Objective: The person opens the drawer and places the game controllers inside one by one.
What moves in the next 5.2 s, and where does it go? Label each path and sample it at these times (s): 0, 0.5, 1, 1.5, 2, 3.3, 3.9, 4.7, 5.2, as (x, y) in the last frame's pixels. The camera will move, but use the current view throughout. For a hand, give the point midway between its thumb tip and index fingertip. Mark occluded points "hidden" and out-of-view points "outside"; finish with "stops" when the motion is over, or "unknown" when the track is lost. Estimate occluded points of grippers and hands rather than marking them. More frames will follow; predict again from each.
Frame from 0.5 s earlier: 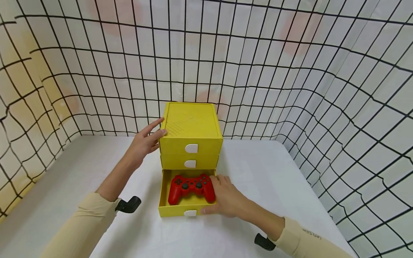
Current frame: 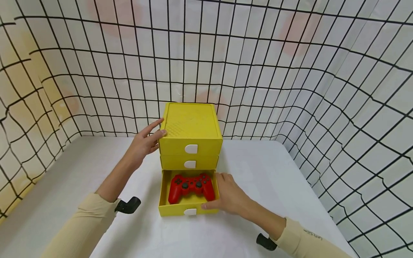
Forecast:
red game controller: (192, 185) (192, 181) (192, 178) (192, 176) (191, 174) (190, 173) hidden hidden hidden
yellow drawer with white handle: (189, 201) (190, 198) (190, 193) (189, 189) (189, 186) (188, 182) (188, 177) stops
right hand: (211, 189) (214, 186) (213, 179) (211, 176) (209, 172) (208, 169) (207, 167) stops

